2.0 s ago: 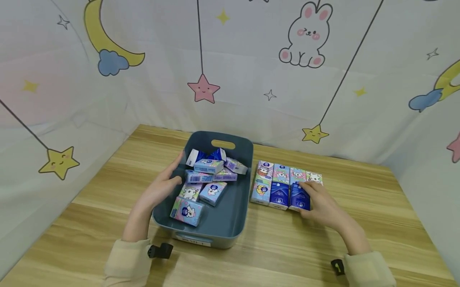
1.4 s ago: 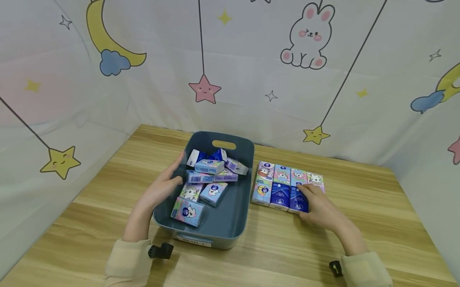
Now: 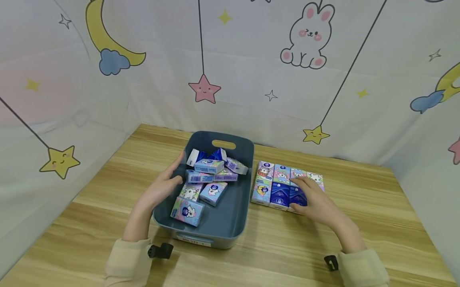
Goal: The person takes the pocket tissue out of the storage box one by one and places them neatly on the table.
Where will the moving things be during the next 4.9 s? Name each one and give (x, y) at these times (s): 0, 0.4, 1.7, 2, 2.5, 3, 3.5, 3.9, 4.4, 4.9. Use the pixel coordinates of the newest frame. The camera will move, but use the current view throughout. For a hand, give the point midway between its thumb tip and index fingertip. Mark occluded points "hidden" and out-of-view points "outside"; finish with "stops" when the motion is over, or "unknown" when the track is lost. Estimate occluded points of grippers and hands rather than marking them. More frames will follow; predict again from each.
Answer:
light blue cartoon tissue pack: (187, 211) (187, 211) (187, 211) (187, 211) (187, 211) (188, 216) (191, 217) (195, 210) (209, 193) (233, 187)
right hand: (285, 191) (272, 183) (202, 197) (194, 201) (187, 205) (185, 209) (191, 209) (194, 205) (208, 190) (231, 186)

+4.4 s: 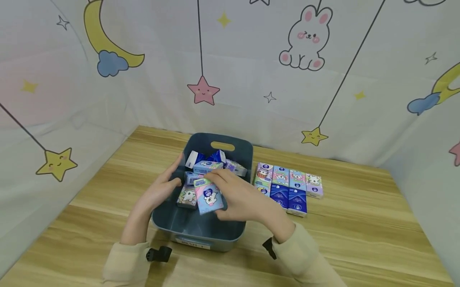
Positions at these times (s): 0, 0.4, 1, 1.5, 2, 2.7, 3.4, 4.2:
light blue cartoon tissue pack: (208, 195) (232, 189) (251, 189) (278, 193) (303, 198) (318, 202) stops
right hand: (207, 192) (230, 188) (249, 188) (275, 191) (299, 195) (314, 201) (312, 203) (308, 203)

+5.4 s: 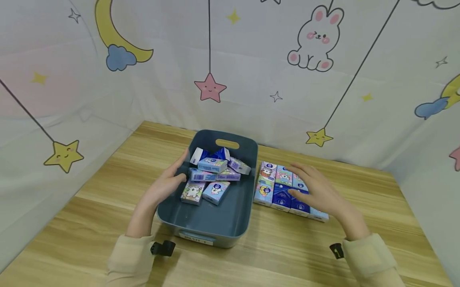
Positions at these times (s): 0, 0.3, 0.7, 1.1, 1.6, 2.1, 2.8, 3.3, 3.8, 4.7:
pastel blue rainbow tissue pack: (212, 164) (212, 164) (212, 164) (212, 164) (212, 164) (210, 165) (207, 169) (209, 169) (212, 170) (222, 169)
right hand: (282, 178) (263, 171) (239, 164) (226, 158) (218, 159) (207, 165) (204, 167) (203, 170) (205, 171) (212, 169)

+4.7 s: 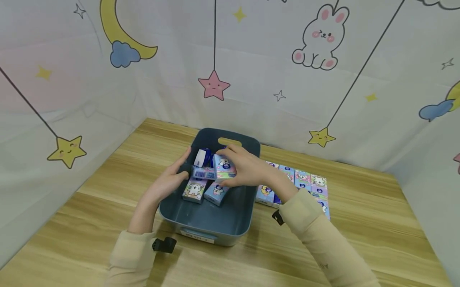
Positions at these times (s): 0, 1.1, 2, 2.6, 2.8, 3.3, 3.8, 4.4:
pastel blue rainbow tissue pack: (225, 167) (266, 170) (267, 207) (265, 211) stops
right hand: (214, 168) (255, 169) (257, 206) (254, 210) stops

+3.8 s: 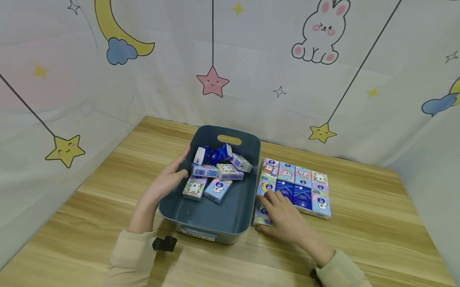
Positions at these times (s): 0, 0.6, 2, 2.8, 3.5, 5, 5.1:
right hand: (251, 211) (251, 211) (231, 179) (213, 185) (211, 188) (208, 193) (208, 195)

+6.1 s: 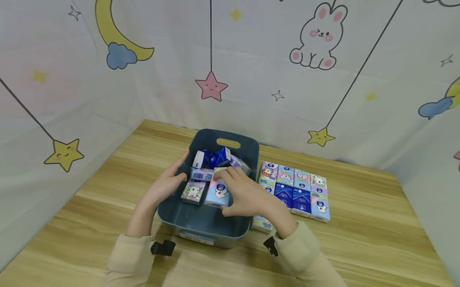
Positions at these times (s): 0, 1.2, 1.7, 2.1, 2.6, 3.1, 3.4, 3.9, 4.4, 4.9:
light blue cartoon tissue pack: (219, 189) (261, 192) (275, 200) (283, 211) (284, 218) stops
right hand: (215, 193) (257, 194) (271, 201) (278, 213) (278, 219) (279, 221) (279, 221) (276, 221) stops

